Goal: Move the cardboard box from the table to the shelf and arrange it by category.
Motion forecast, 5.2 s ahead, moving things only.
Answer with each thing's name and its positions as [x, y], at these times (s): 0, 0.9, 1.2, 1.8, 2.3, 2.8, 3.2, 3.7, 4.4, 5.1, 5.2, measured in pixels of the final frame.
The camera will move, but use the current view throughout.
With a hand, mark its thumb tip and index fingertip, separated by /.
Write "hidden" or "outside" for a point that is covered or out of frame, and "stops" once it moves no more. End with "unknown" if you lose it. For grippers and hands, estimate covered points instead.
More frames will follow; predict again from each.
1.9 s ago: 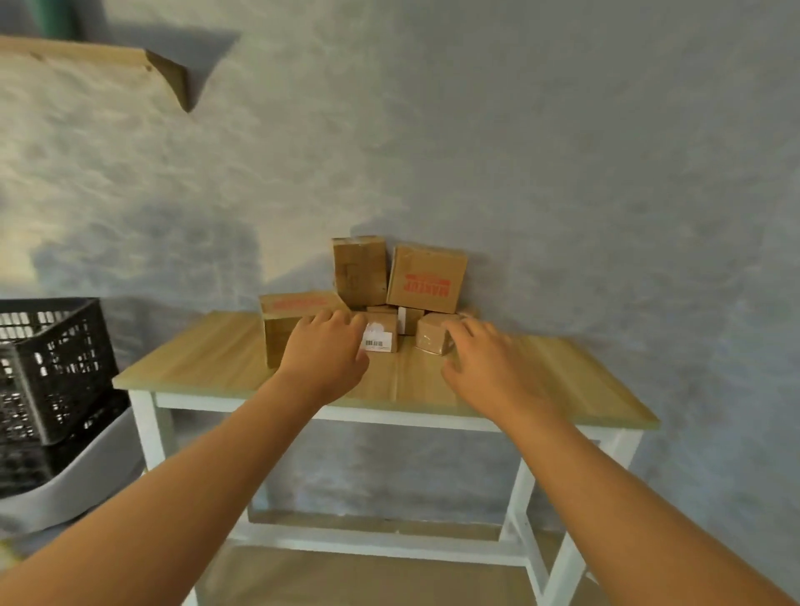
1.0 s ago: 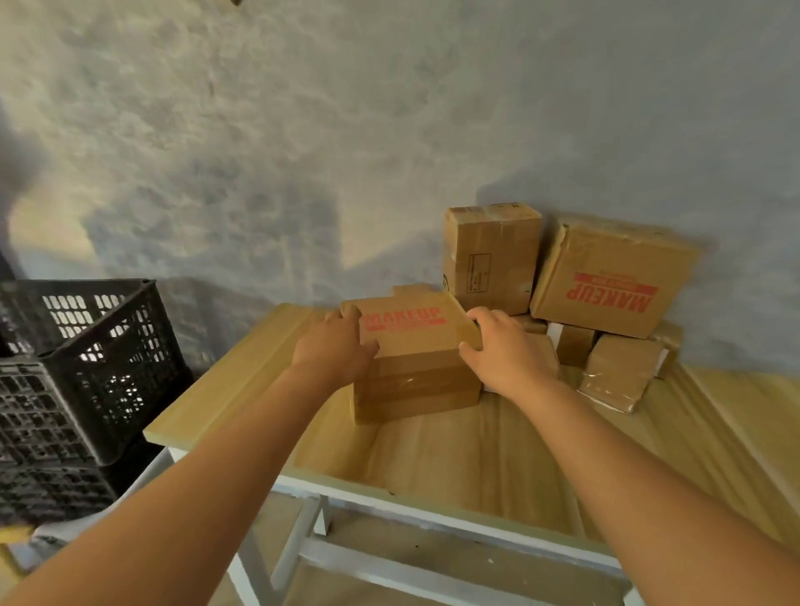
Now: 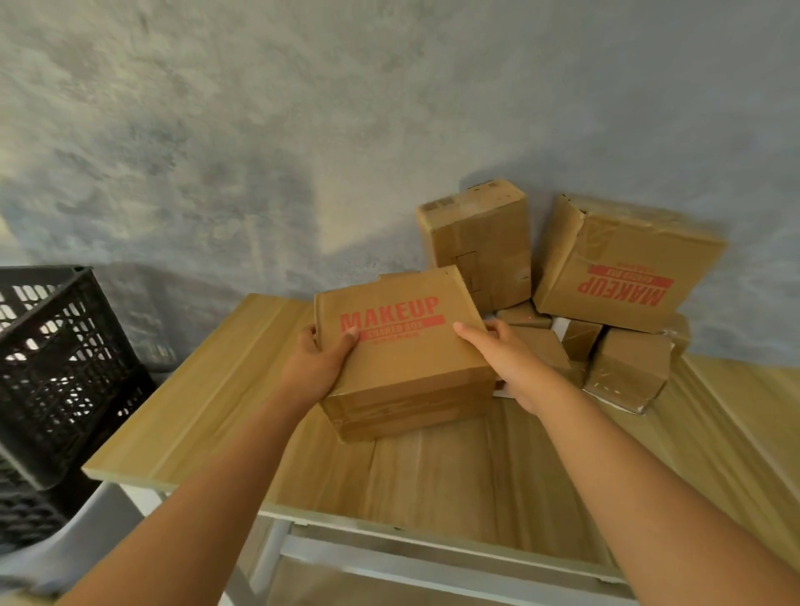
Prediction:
cardboard MAKEUP box with 已完成 sticker: [400, 350] [429, 386] [427, 404] [331, 405] [304, 407] [338, 410] [365, 415] [391, 425] [394, 453] outside hidden
left hand: [356, 323]/[326, 321] [371, 370]/[363, 366] [356, 302]/[378, 357] [241, 341]/[271, 333] [330, 394]/[279, 343] [278, 379]/[294, 351] [294, 328]/[280, 363] [346, 355]/[312, 352] [348, 420]/[337, 403] outside unknown
right hand: [450, 320]/[466, 328] [470, 375]/[506, 339] [437, 421]/[476, 345] [387, 383]/[416, 365] [322, 377]/[367, 333] [420, 377]/[439, 364] [451, 372]/[455, 400] [431, 406]/[461, 392] [445, 452]/[477, 423] unknown

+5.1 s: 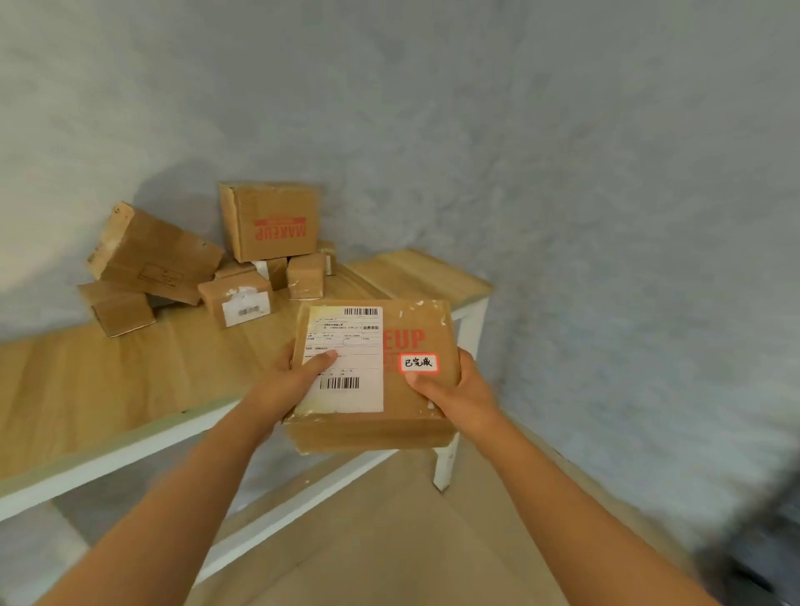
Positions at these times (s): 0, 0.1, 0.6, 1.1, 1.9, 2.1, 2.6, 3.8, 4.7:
cardboard MAKEUP box with 已完成 sticker: [372, 372] [451, 381] outside hidden hidden hidden hidden hidden hidden
left hand: [336, 354]/[320, 340] [408, 354]/[390, 340] outside outside unknown
right hand: [408, 372]/[434, 350] [489, 381]/[518, 358] outside unknown

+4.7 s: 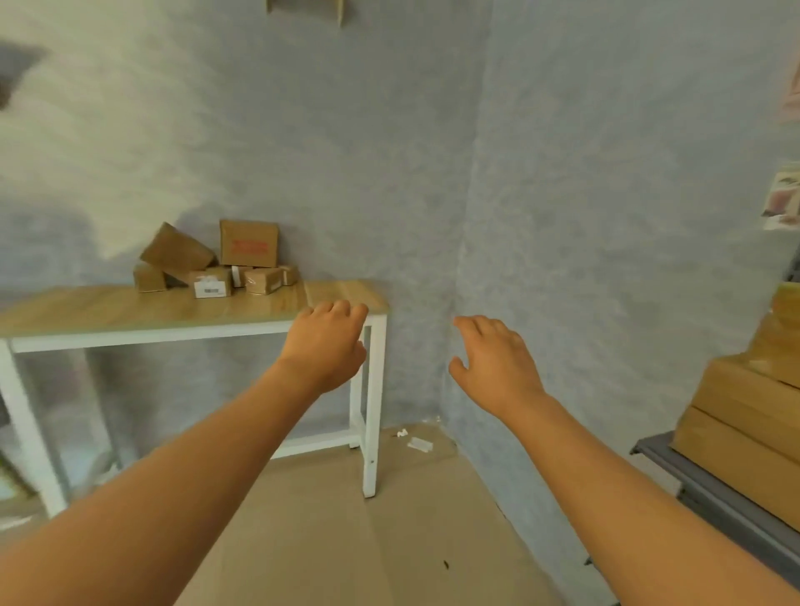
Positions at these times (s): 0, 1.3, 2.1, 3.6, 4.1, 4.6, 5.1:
worn cardboard MAKEUP box with 待处理 sticker: [249, 244] [249, 244] [249, 244] [251, 239] [241, 253] [240, 256] [260, 279]
left hand: [361, 334]/[363, 307] [172, 255]/[173, 245] [207, 247]/[208, 240] [222, 230]/[222, 225] [218, 228]/[223, 240] [213, 236]/[221, 234] [229, 258]/[232, 260]
right hand: [454, 351]/[455, 315] [220, 267]/[218, 251] [251, 252]/[254, 240] [274, 218]/[280, 234] [260, 238]/[261, 240] [255, 243]/[267, 256] [270, 257]/[285, 266]

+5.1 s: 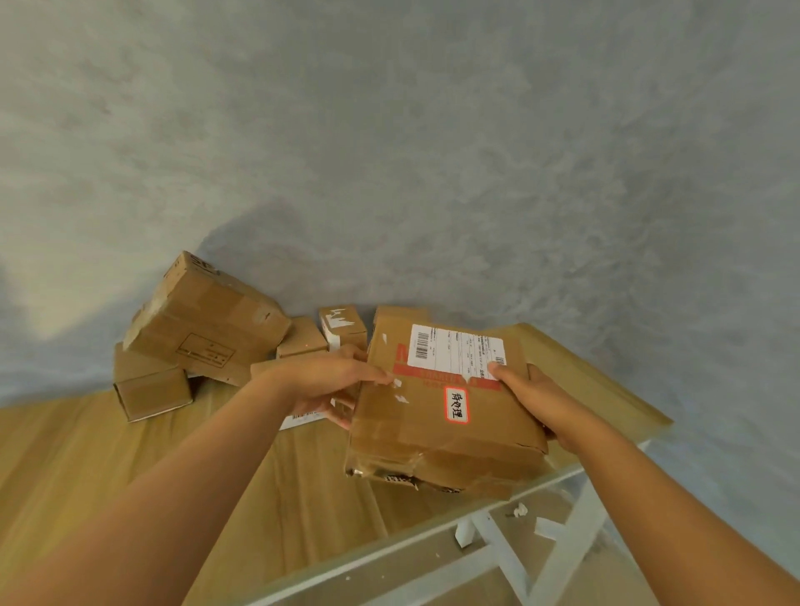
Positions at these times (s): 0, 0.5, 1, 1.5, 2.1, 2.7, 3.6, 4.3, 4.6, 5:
worn cardboard MAKEUP box with 待处理 sticker: [448, 406] [436, 447] [430, 448] [446, 460] [459, 459] [676, 580] hidden hidden hidden hidden
left hand: [395, 379]/[385, 369] [388, 416]/[338, 386] [395, 404]/[356, 381] [444, 418]/[409, 430] [449, 437]/[436, 435] [651, 586]/[618, 542] unknown
right hand: [489, 361]/[502, 370] [486, 393]/[505, 371] [493, 428]/[499, 431] [474, 442]/[495, 433] [492, 467]/[508, 441] outside unknown

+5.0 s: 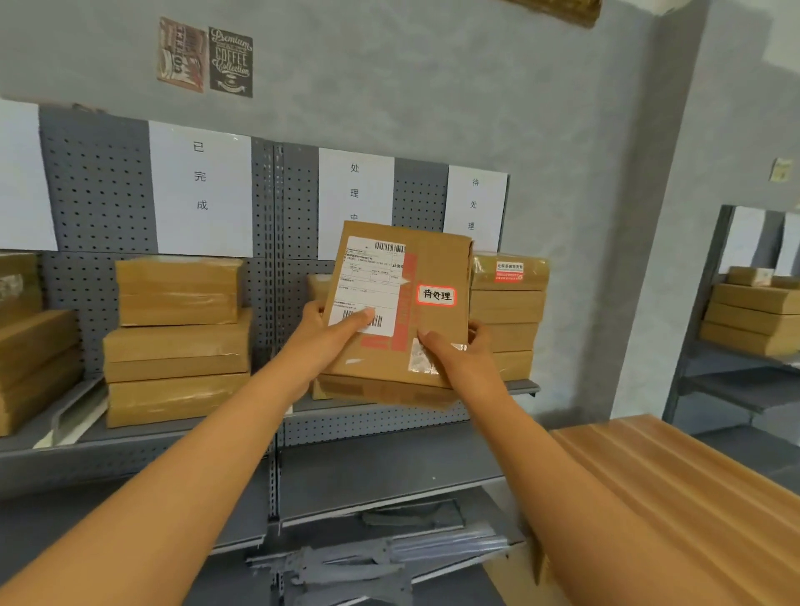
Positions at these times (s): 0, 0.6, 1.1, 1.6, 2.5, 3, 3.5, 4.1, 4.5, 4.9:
worn cardboard MAKEUP box with 待处理 sticker: [398, 312] [504, 246] [519, 195] [506, 228] [506, 231] hidden hidden hidden hidden hidden
left hand: [371, 307]/[333, 301] [474, 246]/[451, 239] [501, 195]/[478, 190] [490, 199]/[477, 207] [418, 224]/[400, 219] [242, 280]/[217, 254] outside unknown
right hand: [421, 329]/[456, 317] [523, 260]/[535, 247] [535, 196]/[539, 190] [522, 205]/[518, 213] [436, 226]/[431, 207] [270, 287]/[257, 255] outside unknown

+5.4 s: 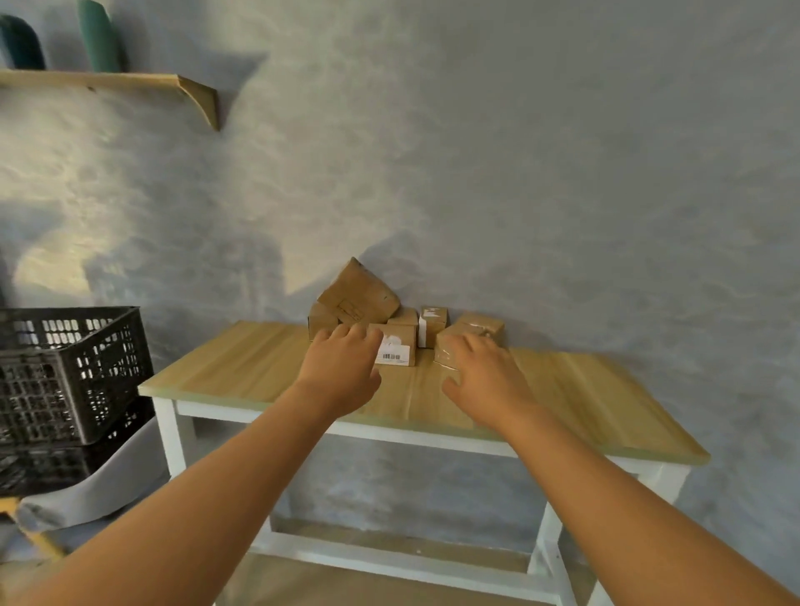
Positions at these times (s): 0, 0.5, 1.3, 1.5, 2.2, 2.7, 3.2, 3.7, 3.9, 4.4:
cardboard box with SF logo: [358, 295] [358, 295] [361, 293] [363, 298] [365, 291] [389, 298] [378, 310] [376, 309] [378, 303] [423, 296]
left hand: [379, 363]/[380, 332] [340, 321]/[342, 303] [345, 284]/[341, 279] [348, 269]/[339, 264] [347, 264]/[343, 260] [358, 255]/[359, 263] [350, 285]/[349, 286] [344, 290]/[348, 297] [342, 288]/[346, 289] [377, 280]/[384, 274]
right hand: [446, 371]/[443, 332] [394, 334]/[399, 314] [390, 310]/[401, 300] [388, 300]/[403, 298] [383, 288]/[393, 294] [417, 278]/[423, 295] [391, 294]/[406, 301] [385, 304]/[400, 303] [380, 297]/[405, 301] [416, 293]/[445, 299]

